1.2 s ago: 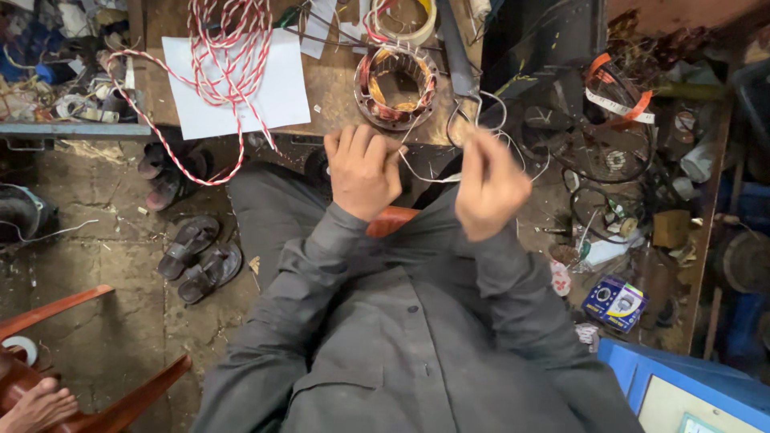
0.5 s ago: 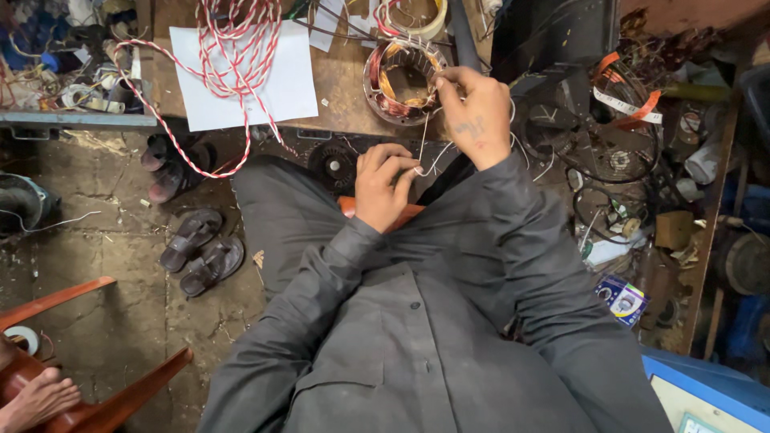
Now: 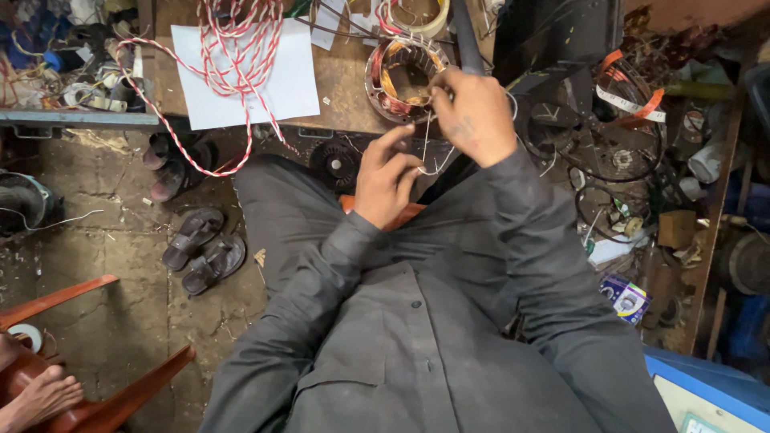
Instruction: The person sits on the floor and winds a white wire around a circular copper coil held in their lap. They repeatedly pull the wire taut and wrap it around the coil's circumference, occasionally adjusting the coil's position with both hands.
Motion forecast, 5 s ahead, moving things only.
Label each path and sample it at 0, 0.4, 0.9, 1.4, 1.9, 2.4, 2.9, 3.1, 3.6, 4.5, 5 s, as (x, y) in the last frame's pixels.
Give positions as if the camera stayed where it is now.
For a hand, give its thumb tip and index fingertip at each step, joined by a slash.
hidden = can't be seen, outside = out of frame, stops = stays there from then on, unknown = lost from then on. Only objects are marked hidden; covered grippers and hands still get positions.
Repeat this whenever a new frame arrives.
thin white wire: (426, 156) (422, 148) (397, 139) (407, 134) (393, 130) (399, 126) (395, 135) (395, 138) (398, 139) (407, 132) (468, 127)
left hand: (416, 171)/(416, 166) (411, 172)/(413, 164) (409, 165)/(405, 163) (407, 152)/(400, 146) (395, 151)/(406, 144) (379, 135)/(398, 153) (383, 163)/(396, 182) (388, 166)/(398, 184) (415, 205)/(414, 206) (403, 119)/(412, 94) (425, 121)/(430, 89)
right hand: (432, 89)/(433, 83) (434, 116)/(427, 96) (370, 236)/(351, 229) (424, 135)/(410, 118) (413, 103)/(414, 92) (408, 110)/(411, 95) (406, 101)/(413, 93) (404, 101)/(411, 93) (406, 113)/(428, 112) (408, 142)/(406, 141) (486, 132)/(461, 143)

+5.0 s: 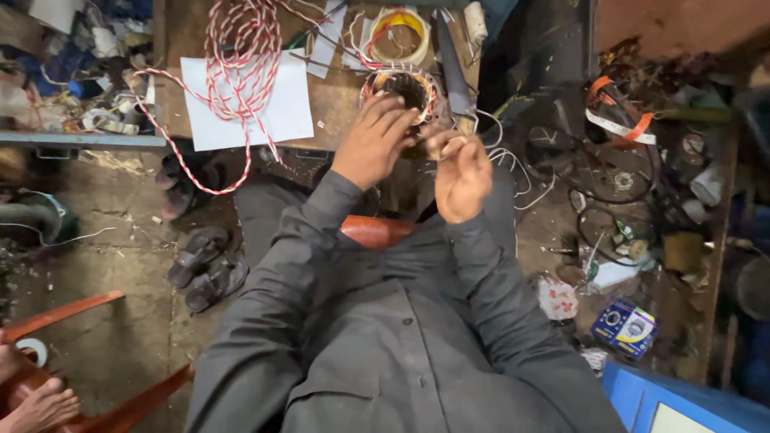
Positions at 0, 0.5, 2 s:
thin white wire: (450, 142) (415, 149) (507, 168)
right hand: (467, 146)/(445, 157) (444, 170)/(429, 182) (593, 198)/(602, 196)

